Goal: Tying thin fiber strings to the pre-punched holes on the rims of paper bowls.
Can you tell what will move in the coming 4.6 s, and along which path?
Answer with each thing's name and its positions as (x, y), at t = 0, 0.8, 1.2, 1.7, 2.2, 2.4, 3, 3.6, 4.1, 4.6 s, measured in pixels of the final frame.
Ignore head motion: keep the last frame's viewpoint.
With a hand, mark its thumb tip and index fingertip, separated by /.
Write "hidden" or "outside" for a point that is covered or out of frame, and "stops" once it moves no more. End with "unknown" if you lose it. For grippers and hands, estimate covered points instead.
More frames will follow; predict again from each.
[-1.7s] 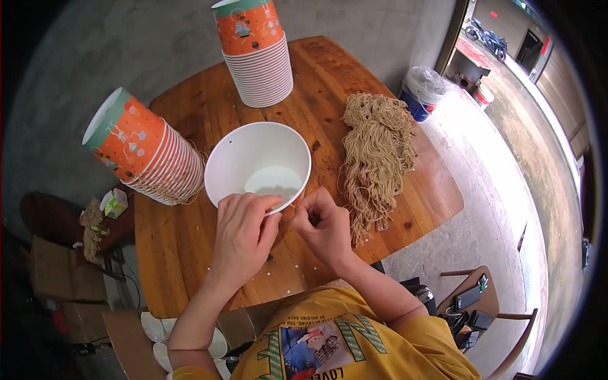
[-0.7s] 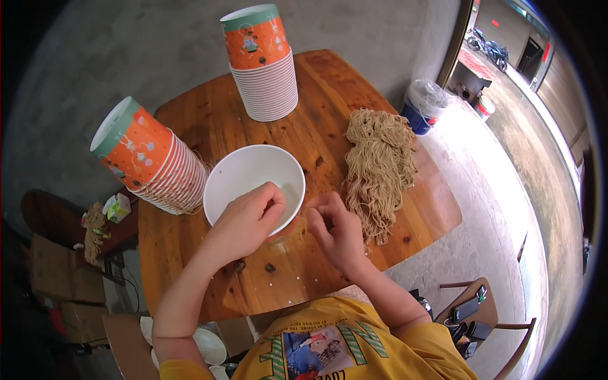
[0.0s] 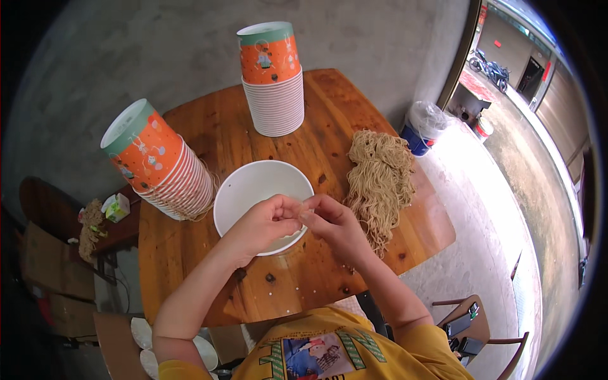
thin tan fiber string: (301, 214) (315, 212) (317, 211) (315, 221) (308, 223) (315, 221) (319, 222) (315, 229) (322, 220) (322, 222)
left hand: (296, 223)/(301, 210) (308, 220)/(312, 225) (310, 220)/(312, 224) (309, 218)/(312, 223) (305, 220)/(310, 214) (305, 219)/(307, 211) (308, 225)/(308, 220) (304, 222)/(302, 217) (309, 223)/(304, 205) (310, 221)/(305, 203)
right hand: (305, 212)/(305, 215) (327, 199)/(321, 200) (320, 225)/(325, 217) (311, 230)/(319, 224) (315, 233)/(318, 225) (323, 222)/(326, 216) (318, 227)/(327, 220) (317, 234)/(320, 228) (319, 225)/(326, 225) (327, 226)/(333, 218)

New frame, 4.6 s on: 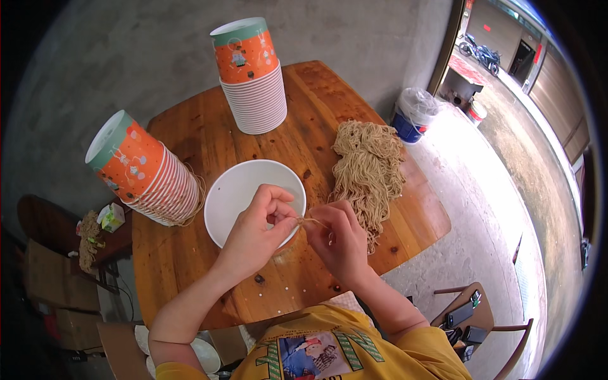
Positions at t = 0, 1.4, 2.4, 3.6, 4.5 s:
orange paper bowl with white inside: (256, 205) (256, 205) (256, 205) (278, 196) (248, 228)
thin tan fiber string: (306, 220) (299, 233) (289, 244) (260, 277) (280, 209)
left hand: (293, 220)/(287, 202) (292, 220)/(288, 220) (254, 237)/(252, 230) (251, 238)/(260, 244) (215, 231)/(208, 235)
right hand: (311, 224)/(316, 216) (303, 239)/(307, 240) (291, 260)/(286, 263) (274, 303)/(274, 299) (349, 212)/(345, 245)

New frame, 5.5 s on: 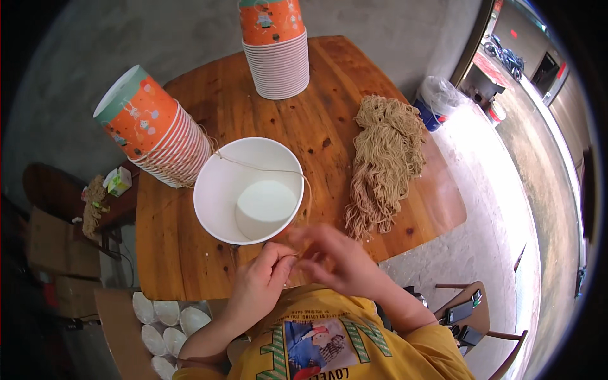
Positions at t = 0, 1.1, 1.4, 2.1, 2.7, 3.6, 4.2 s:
right hand: (306, 260)/(302, 230) (296, 248)/(304, 247) (295, 244)/(302, 243) (298, 255)/(302, 251) (293, 243)/(297, 241) (286, 228)/(292, 221) (287, 226)/(293, 217)

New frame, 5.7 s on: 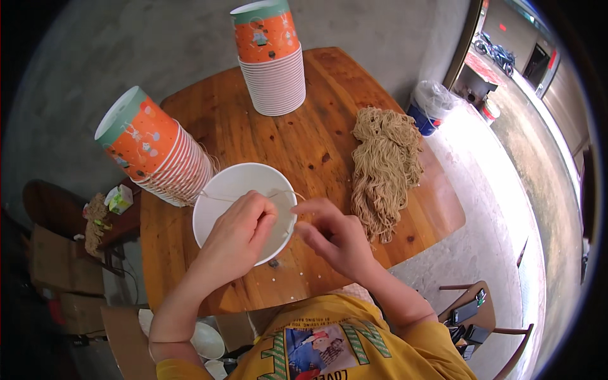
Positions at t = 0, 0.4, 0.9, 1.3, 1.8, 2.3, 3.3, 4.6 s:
thin tan fiber string: (288, 192) (278, 199) (292, 205) (280, 199) (292, 192) (302, 213) (305, 209) (309, 215)
left hand: (271, 218)/(267, 217) (289, 231)/(293, 206) (292, 216)/(295, 219) (304, 222)/(307, 224) (308, 215)/(311, 219) (299, 215)/(306, 210) (299, 227)/(302, 218) (304, 221)/(301, 213)
right hand: (306, 223)/(307, 211) (287, 221)/(288, 220) (314, 214)/(313, 209) (303, 207)/(299, 202) (321, 220)/(321, 209) (310, 234)/(313, 224) (314, 226)/(322, 220) (315, 219)/(317, 218)

